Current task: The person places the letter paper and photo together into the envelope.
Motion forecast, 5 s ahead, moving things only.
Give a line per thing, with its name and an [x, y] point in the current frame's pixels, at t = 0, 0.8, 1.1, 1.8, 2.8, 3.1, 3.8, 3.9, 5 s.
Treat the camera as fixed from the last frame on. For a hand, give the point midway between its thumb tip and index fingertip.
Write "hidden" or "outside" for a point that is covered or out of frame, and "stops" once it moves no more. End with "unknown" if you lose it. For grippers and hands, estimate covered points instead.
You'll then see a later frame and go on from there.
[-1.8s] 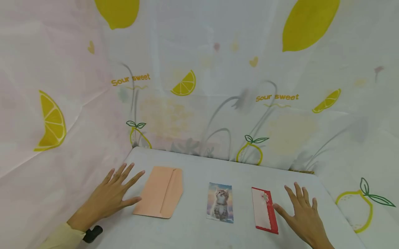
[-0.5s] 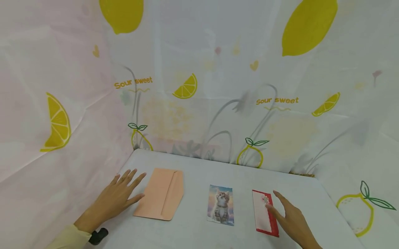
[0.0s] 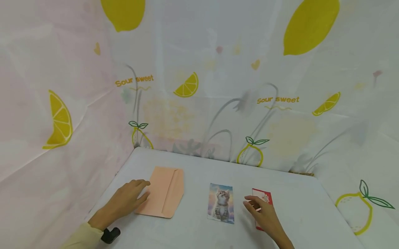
left hand: [145, 190] [154, 192] [156, 192] [159, 192] [165, 193] [167, 194] [166, 192] [166, 191] [168, 196]
right hand: [240, 201] [211, 197] [202, 195] [182, 196] [170, 200] [170, 201] [170, 200] [170, 200] [171, 197]

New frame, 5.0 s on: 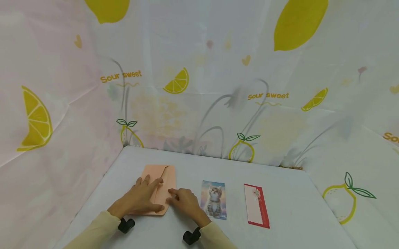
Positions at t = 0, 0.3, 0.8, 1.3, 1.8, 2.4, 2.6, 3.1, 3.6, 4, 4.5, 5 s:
right hand: [163, 196] [164, 195] [182, 195] [206, 194] [218, 198] [220, 202] [219, 202] [221, 205] [222, 203] [223, 200] [221, 200] [218, 197]

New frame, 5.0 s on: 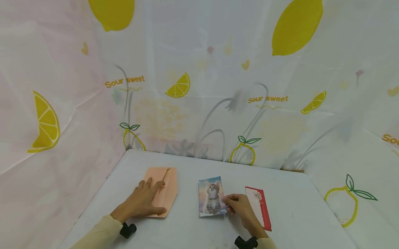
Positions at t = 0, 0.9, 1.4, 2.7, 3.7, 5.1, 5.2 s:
kitten photo: [212, 196] [202, 194] [196, 193] [177, 189] [165, 189] [161, 190] [161, 190]
right hand: [220, 200] [209, 197] [204, 196] [183, 192] [170, 193] [158, 195] [158, 195]

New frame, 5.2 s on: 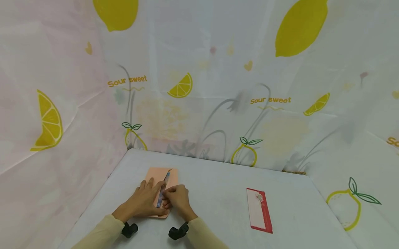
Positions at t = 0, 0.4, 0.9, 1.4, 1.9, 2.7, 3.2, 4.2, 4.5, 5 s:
right hand: [159, 195] [161, 193] [189, 190] [217, 193] [243, 201] [261, 212] [263, 215] [264, 220] [264, 219] [263, 212]

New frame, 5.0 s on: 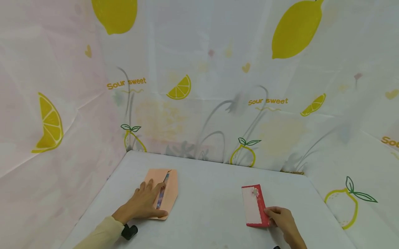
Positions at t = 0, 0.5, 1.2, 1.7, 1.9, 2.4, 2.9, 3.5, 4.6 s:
red-bordered letter paper: [255, 206] [251, 200] [239, 199] [233, 198] [230, 197] [224, 195] [217, 195] [208, 192] [190, 189]
right hand: [262, 212] [259, 206] [247, 204] [240, 203] [236, 202] [230, 200] [224, 200] [214, 196] [196, 194]

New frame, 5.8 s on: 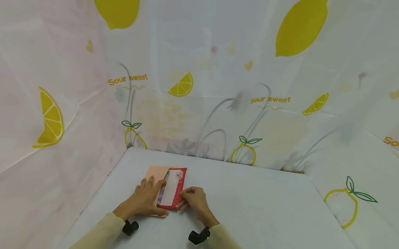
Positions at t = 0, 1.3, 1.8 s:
right hand: [176, 193] [161, 194] [159, 195]

